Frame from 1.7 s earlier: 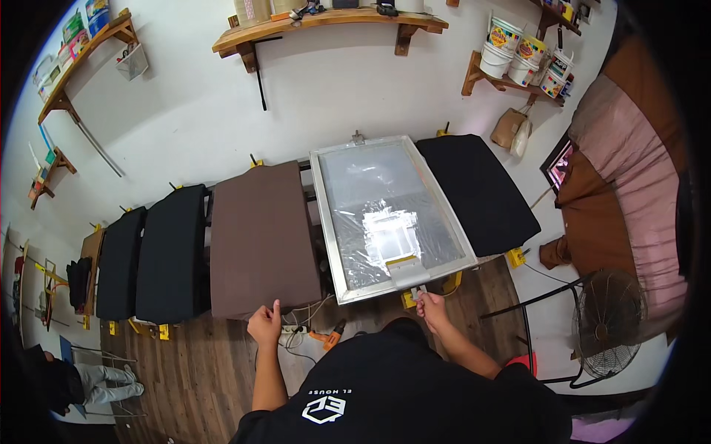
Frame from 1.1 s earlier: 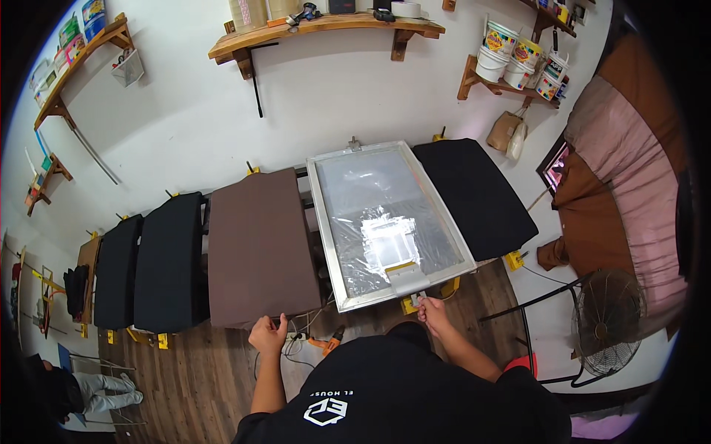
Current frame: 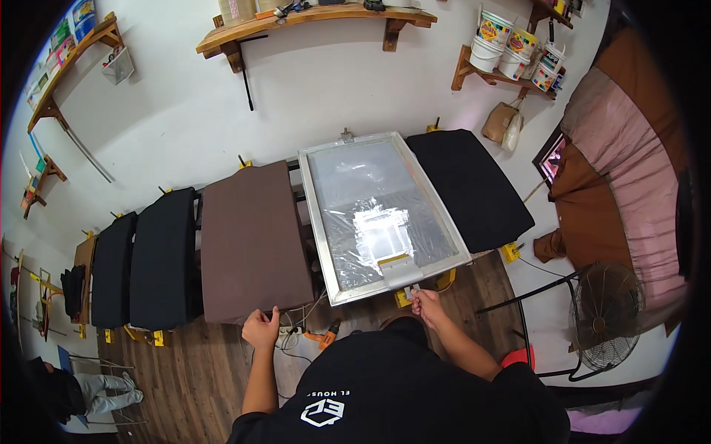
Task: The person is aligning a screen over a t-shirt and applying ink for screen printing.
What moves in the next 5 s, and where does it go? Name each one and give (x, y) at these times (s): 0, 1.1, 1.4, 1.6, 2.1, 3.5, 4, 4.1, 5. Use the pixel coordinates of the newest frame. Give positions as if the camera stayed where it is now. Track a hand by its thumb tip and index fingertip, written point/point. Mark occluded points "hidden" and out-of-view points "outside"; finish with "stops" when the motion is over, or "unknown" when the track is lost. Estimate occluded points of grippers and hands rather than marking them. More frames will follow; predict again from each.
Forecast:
left hand: (275, 308)/(265, 324) (315, 258)/(336, 280) (318, 246)/(330, 264) (312, 241)/(332, 261) (303, 234)/(335, 247) (353, 256)/(369, 251) (355, 261)/(372, 256) (355, 261)/(372, 256) (322, 322)/(324, 329)

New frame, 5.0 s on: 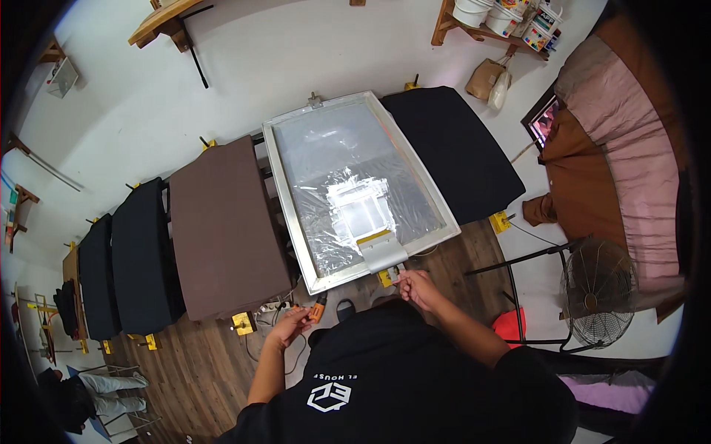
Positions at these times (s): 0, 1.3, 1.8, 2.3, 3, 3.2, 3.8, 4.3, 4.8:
metal squeegee with yellow blade: (381, 250) (381, 250) (381, 250) (381, 250) (376, 259) (375, 253) (353, 201) (362, 224) (367, 232)
left hand: (305, 306)/(308, 314) (220, 304)/(233, 313) (238, 303)/(239, 317) (360, 269)/(352, 272) (376, 281)/(368, 254) (371, 273)/(366, 251) (353, 209)/(351, 200) (355, 232)/(355, 220) (361, 241)/(359, 232)
right hand: (402, 270)/(400, 281) (395, 268)/(394, 280) (397, 285)/(408, 284) (449, 340)/(478, 326) (397, 271)/(381, 248) (396, 260)/(384, 245) (364, 206)/(360, 199) (372, 228)/(367, 217) (378, 236)/(373, 227)

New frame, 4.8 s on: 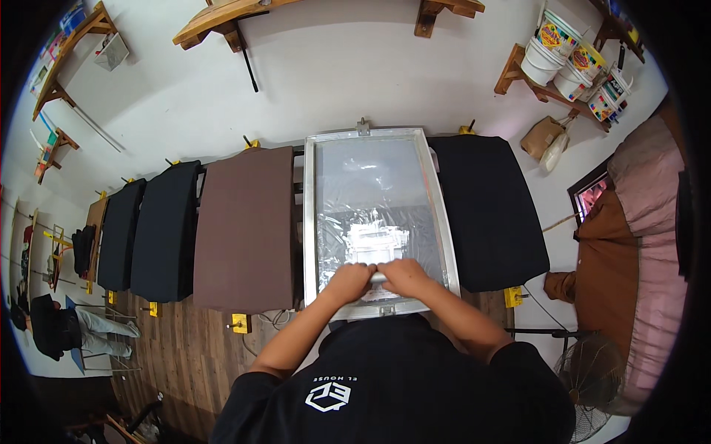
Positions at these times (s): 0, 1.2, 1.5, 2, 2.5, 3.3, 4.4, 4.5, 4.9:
metal squeegee with yellow blade: (377, 276) (376, 271) (374, 260) (378, 296) (373, 247) (378, 294) (378, 296) (378, 293) (371, 243)
left hand: (368, 283)/(369, 274) (370, 279)/(368, 270) (366, 267)/(369, 256) (369, 298)/(374, 288) (363, 256)/(364, 247) (367, 296)/(369, 290) (368, 298)/(371, 289) (368, 296)/(371, 287) (362, 250)/(362, 240)
right hand: (385, 283)/(383, 273) (384, 279)/(382, 269) (382, 267)/(380, 255) (386, 302)/(383, 290) (382, 257)/(381, 249) (386, 300)/(386, 290) (386, 305)/(382, 289) (387, 302)/(384, 289) (380, 251)/(378, 244)

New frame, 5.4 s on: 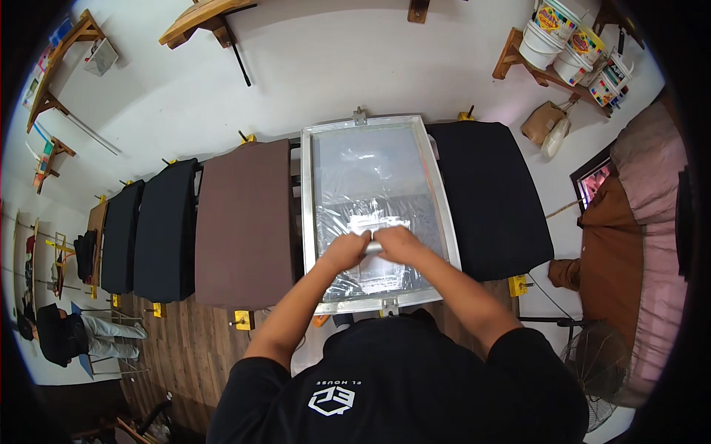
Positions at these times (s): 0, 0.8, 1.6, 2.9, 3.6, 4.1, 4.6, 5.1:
metal squeegee with yellow blade: (373, 245) (373, 241) (375, 274) (381, 286) (379, 295) stops
left hand: (365, 252)/(365, 241) (364, 244)/(364, 236) (369, 280)/(366, 268) (372, 291)/(373, 279) (377, 315)/(375, 290) (299, 290)/(291, 301) (320, 306)/(313, 313) (323, 296)/(326, 298)
right hand: (381, 254)/(379, 243) (380, 248)/(377, 237) (387, 279)/(384, 270) (388, 293)/(386, 278) (388, 311)/(385, 284) (407, 304)/(416, 299) (400, 304)/(397, 316) (396, 308)/(391, 317)

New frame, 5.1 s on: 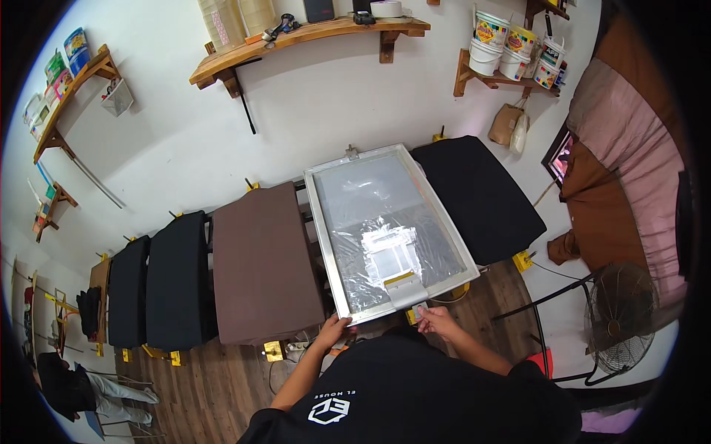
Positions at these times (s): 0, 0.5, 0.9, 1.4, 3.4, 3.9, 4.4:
left hand: (349, 315)/(351, 318) (337, 321)/(351, 335) (328, 383)/(322, 381) (262, 361)/(271, 363) unknown

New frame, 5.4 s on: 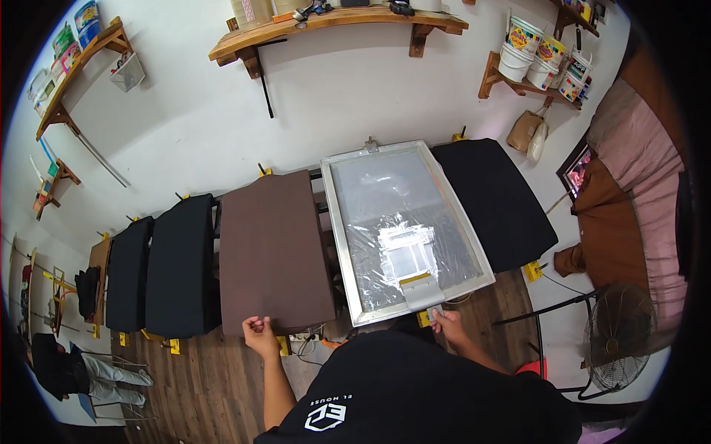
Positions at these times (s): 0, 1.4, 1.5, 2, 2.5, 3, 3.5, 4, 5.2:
left hand: (265, 319)/(257, 320) (239, 320)/(249, 335) (236, 322)/(247, 336) (243, 326)/(250, 328) (249, 319)/(254, 327) (246, 315)/(254, 322) (242, 314)/(248, 329) (244, 313)/(249, 332) (271, 313)/(266, 332)
right hand: (434, 309)/(432, 324) (431, 311)/(431, 326) (431, 311)/(431, 326) (429, 312)/(430, 328) (427, 313)/(425, 327) (425, 316)/(421, 330) (420, 319)/(419, 332) (419, 318)/(419, 330) (430, 316)/(430, 329)

